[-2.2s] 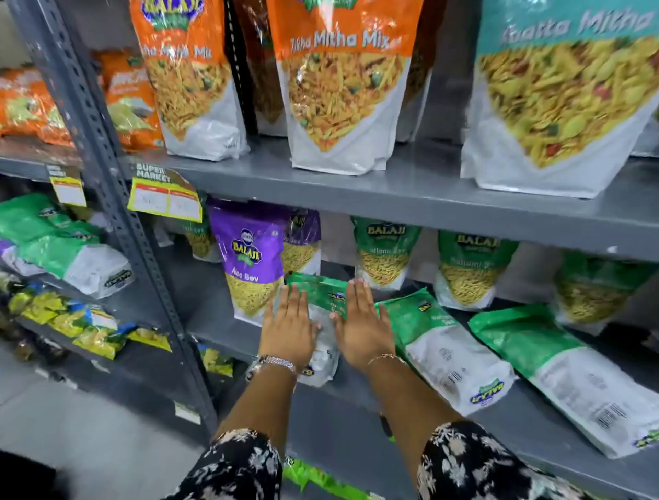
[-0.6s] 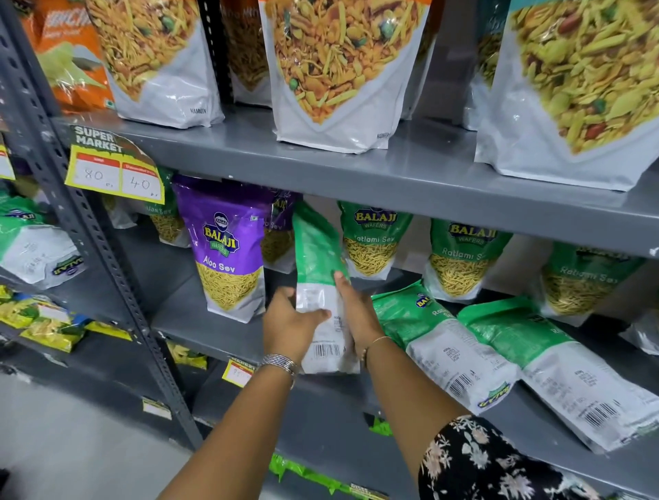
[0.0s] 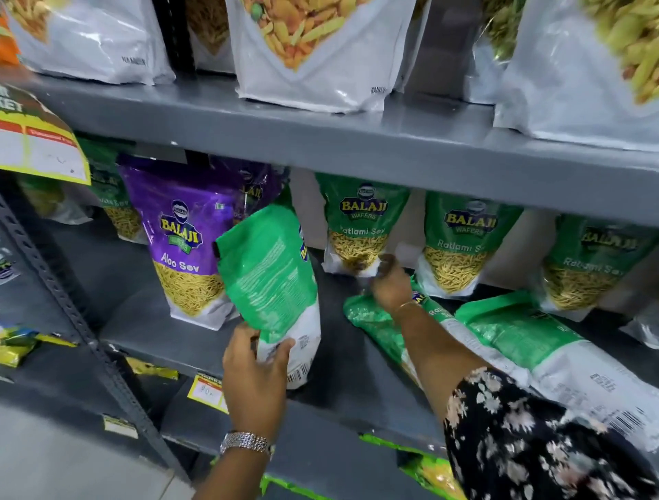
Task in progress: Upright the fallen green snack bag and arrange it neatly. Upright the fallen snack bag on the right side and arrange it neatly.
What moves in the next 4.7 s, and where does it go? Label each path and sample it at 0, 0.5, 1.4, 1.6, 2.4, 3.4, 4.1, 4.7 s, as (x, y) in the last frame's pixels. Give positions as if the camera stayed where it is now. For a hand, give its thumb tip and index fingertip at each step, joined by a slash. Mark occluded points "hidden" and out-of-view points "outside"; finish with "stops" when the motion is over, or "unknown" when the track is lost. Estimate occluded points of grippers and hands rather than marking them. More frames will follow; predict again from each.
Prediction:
green Balaji Ratlami Sev bag: (276, 294) (279, 289) (317, 284) (312, 283) (320, 274) (311, 276) stops
green Balaji Ratlami Sev bag: (386, 330) (386, 330) (386, 330) (386, 330) (386, 330) (386, 330) (482, 359) (464, 359)
green Balaji Ratlami Sev bag: (566, 361) (566, 361) (566, 361) (566, 361) (566, 361) (579, 370) (599, 392) (647, 406)
left hand: (291, 340)/(266, 340) (296, 343)/(269, 333) (333, 376)/(291, 321) (263, 346)/(264, 317) (278, 316)/(282, 303) (330, 373)/(327, 366) (436, 373)/(439, 383) (412, 371)/(411, 370)
right hand: (371, 277)/(377, 265) (369, 256)/(380, 241) (303, 365)/(327, 321) (307, 354)/(330, 321) (338, 337)/(345, 329) (462, 348)/(489, 335) (627, 416)/(632, 378) (470, 335)/(472, 340)

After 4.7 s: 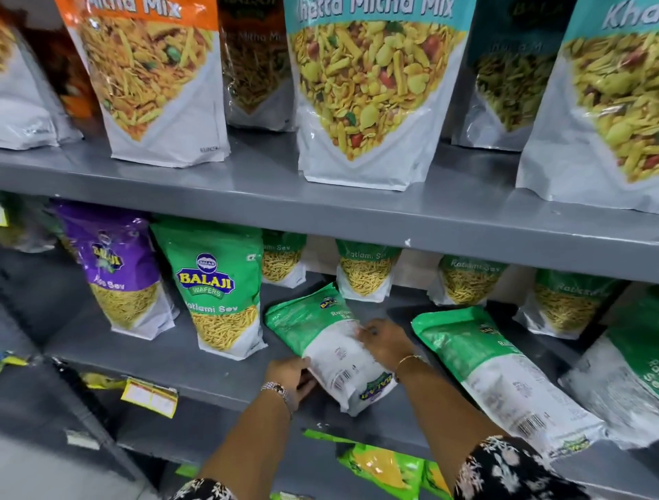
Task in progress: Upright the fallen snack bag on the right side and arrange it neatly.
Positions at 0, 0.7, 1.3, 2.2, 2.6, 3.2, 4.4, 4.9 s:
green Balaji Ratlami Sev bag: (332, 347) (395, 336) (360, 302) (342, 311) (341, 298) (340, 305) stops
green Balaji Ratlami Sev bag: (505, 379) (505, 379) (505, 379) (505, 379) (505, 379) (505, 379) (505, 379) (483, 371)
left hand: (312, 364)/(309, 363) (378, 364)/(372, 351) (335, 304)/(341, 299) (319, 355)/(318, 333) (314, 331)/(316, 316) (303, 366)/(315, 338) (306, 361)/(309, 322) (356, 398)/(358, 387)
right hand: (358, 330)/(366, 334) (399, 377)/(417, 340) (349, 363)/(369, 324) (361, 377)/(371, 337) (353, 354)/(368, 319) (355, 373)/(360, 353) (365, 373)/(372, 335) (534, 387)/(536, 361)

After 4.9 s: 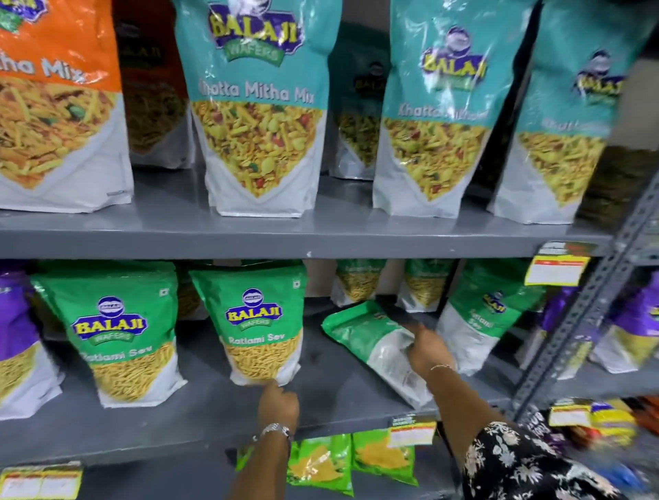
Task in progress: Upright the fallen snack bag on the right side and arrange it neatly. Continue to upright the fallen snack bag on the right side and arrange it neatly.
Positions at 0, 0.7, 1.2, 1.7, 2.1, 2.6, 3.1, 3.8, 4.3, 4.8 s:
green Balaji Ratlami Sev bag: (381, 348) (385, 355) (372, 343) (371, 321) (375, 320) (377, 319) stops
left hand: (286, 400)/(286, 391) (380, 370)/(384, 368) (360, 362)/(362, 347) (348, 341)/(345, 320) (336, 329)/(345, 320) (348, 334)/(345, 334) (362, 358)/(362, 359) (339, 353)/(332, 326) (348, 357)/(338, 329) (351, 354)/(347, 329)
right hand: (412, 347)/(411, 328) (408, 346)/(411, 349) (408, 329)/(405, 343) (402, 338)/(394, 325) (412, 342)/(402, 324) (393, 367)/(408, 348) (369, 360)/(386, 344) (403, 364)/(398, 336) (397, 352)/(390, 335) (400, 345)/(394, 345)

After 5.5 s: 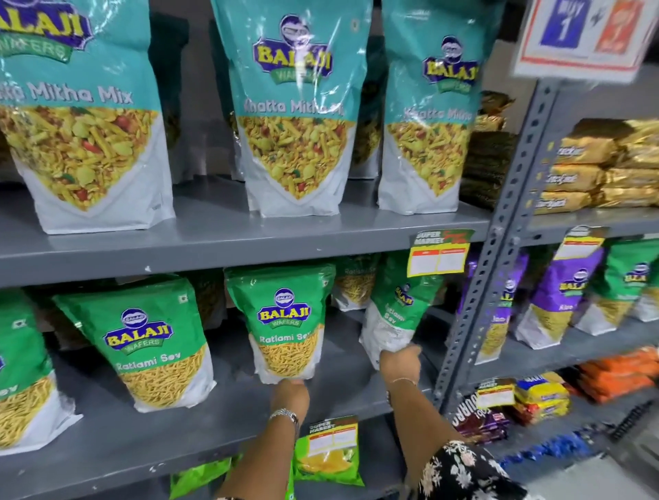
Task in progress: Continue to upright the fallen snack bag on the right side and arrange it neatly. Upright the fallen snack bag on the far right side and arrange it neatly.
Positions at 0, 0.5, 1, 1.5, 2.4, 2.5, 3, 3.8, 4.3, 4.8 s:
green Balaji Ratlami Sev bag: (396, 307) (399, 307) (389, 309) (386, 311) (381, 307) (380, 306) (382, 311) (378, 312) (380, 309) (380, 305)
left hand: (300, 388)/(304, 391) (339, 382)/(347, 367) (347, 350)/(338, 319) (349, 334)/(348, 307) (364, 355)/(359, 329) (370, 357)/(365, 331) (356, 364)/(364, 340) (354, 343)/(348, 317) (357, 345)/(348, 320) (362, 355)/(359, 324)
right hand: (385, 354)/(404, 353) (379, 335)/(407, 329) (386, 346)/(390, 324) (390, 346)/(408, 344) (399, 345)/(404, 339) (405, 346)/(410, 339) (367, 357)/(396, 334) (407, 336)/(401, 332) (392, 351)/(401, 342) (396, 346)/(396, 332)

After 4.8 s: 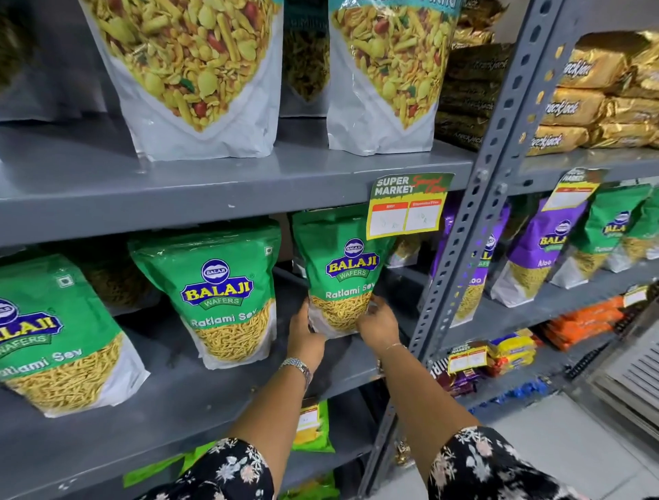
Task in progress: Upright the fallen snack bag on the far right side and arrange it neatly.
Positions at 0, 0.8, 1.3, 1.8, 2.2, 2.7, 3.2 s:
green Balaji Ratlami Sev bag: (51, 338) (51, 338) (51, 338) (51, 338) (64, 329) (67, 326) (54, 324)
left hand: (322, 330)/(318, 295) (194, 373)/(175, 356) (209, 342)/(198, 314) (27, 451)/(24, 433) (21, 415)/(10, 366) (37, 391)/(30, 351) outside
right hand: (360, 318)/(362, 301) (282, 349)/(278, 342) (258, 353)/(267, 327) (188, 398)/(196, 384) (100, 413)/(126, 371) (114, 414)/(139, 368) outside

